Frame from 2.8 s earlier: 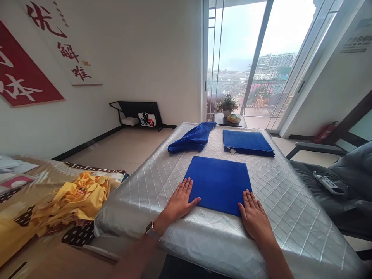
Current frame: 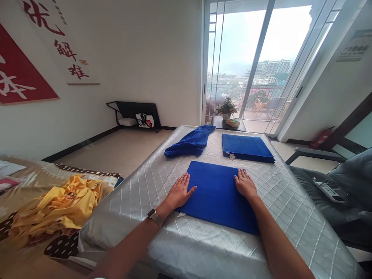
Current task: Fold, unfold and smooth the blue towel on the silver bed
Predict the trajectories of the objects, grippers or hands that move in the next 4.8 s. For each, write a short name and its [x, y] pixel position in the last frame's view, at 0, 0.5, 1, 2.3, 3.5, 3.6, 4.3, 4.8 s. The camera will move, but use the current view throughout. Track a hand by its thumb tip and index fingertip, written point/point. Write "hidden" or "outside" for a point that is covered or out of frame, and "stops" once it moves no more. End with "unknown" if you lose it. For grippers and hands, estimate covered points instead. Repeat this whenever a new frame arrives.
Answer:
left hand: [196, 188]/[190, 175] [217, 181]/[209, 171] [233, 177]/[227, 169] [202, 168]/[195, 162] stops

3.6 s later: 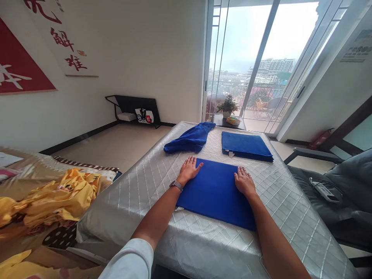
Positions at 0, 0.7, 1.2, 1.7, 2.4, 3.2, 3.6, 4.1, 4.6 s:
left hand: [202, 164]/[195, 158] [202, 164]/[196, 157] [202, 164]/[196, 157] [217, 163]/[209, 158] [215, 167]/[209, 161] [204, 164]/[197, 158] [208, 165]/[202, 158] [232, 187]/[228, 176] [199, 181]/[194, 170]
right hand: [236, 173]/[239, 167] [235, 173]/[239, 167] [235, 172]/[238, 167] [234, 172]/[238, 166] [235, 172]/[238, 167] [236, 178]/[239, 172] [234, 183]/[238, 176] stops

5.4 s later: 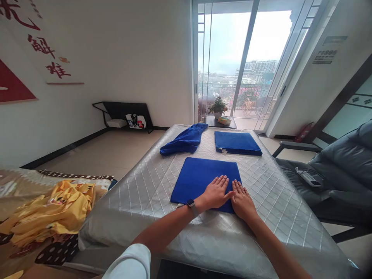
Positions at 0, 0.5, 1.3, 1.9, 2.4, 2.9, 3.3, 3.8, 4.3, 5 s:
left hand: [228, 190]/[224, 177] [203, 192]/[199, 180] [216, 200]/[210, 184] [201, 200]/[200, 185] [196, 201]/[191, 185] [197, 202]/[192, 185] [197, 202]/[192, 185] [237, 193]/[233, 180] [196, 187]/[191, 175] [194, 188]/[188, 176]
right hand: [231, 193]/[232, 183] [230, 192]/[233, 182] [230, 202]/[233, 190] [231, 202]/[232, 190] [232, 202]/[234, 190] [232, 200]/[235, 189] [229, 187]/[233, 178] [231, 190]/[231, 180] [230, 187]/[232, 178] [229, 174]/[232, 168]

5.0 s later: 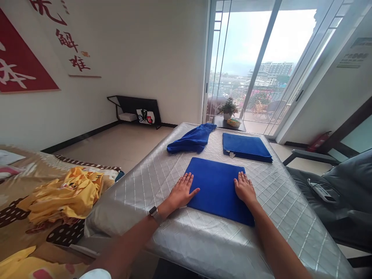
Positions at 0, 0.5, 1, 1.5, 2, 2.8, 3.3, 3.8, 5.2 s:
left hand: [199, 189]/[193, 176] [239, 186]/[233, 176] [206, 172]/[199, 164] [203, 172]/[196, 164] [202, 172]/[195, 164] [229, 171]/[224, 165] [203, 163]/[197, 157] stops
right hand: [235, 179]/[239, 173] [236, 181]/[239, 173] [236, 180]/[239, 173] [235, 173]/[239, 168] stops

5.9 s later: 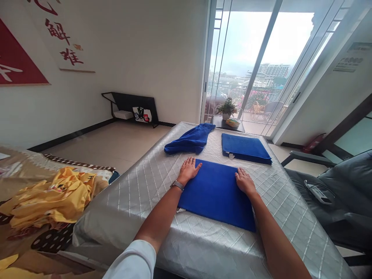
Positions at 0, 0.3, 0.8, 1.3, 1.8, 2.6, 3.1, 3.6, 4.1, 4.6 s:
left hand: [201, 164]/[194, 158] [199, 162]/[195, 158] [196, 159]/[194, 160] [196, 161]/[195, 160] [197, 162]/[195, 159] [220, 167]/[218, 162] [227, 172]/[223, 165] [202, 164]/[196, 158] stops
right hand: [236, 173]/[238, 168] [243, 170]/[242, 168] [244, 169]/[244, 167] [242, 171]/[241, 168] [235, 174]/[238, 168] [235, 174]/[238, 168] [235, 174]/[238, 168] [235, 173]/[238, 168] [236, 174]/[239, 168] [234, 178]/[238, 172]

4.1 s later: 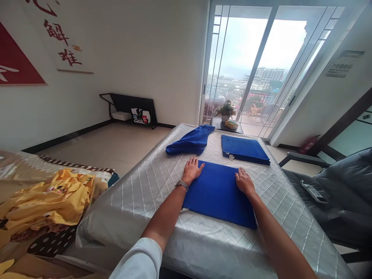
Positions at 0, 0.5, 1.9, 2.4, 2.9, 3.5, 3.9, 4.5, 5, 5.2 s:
left hand: [204, 164]/[198, 159] [204, 163]/[198, 156] [206, 170]/[198, 163] [205, 170]/[198, 163] [210, 172]/[203, 164] [237, 187]/[232, 177] [202, 178]/[196, 169] [202, 178]/[195, 169] [201, 177]/[194, 168] [212, 184]/[207, 172]
right hand: [237, 174]/[239, 169] [235, 178]/[238, 173] [235, 178]/[238, 172] [237, 184]/[240, 177] [237, 186]/[240, 178] [237, 186]/[240, 178] [237, 186]/[240, 178] [237, 188]/[240, 180] [235, 192]/[239, 183] [235, 192]/[239, 184]

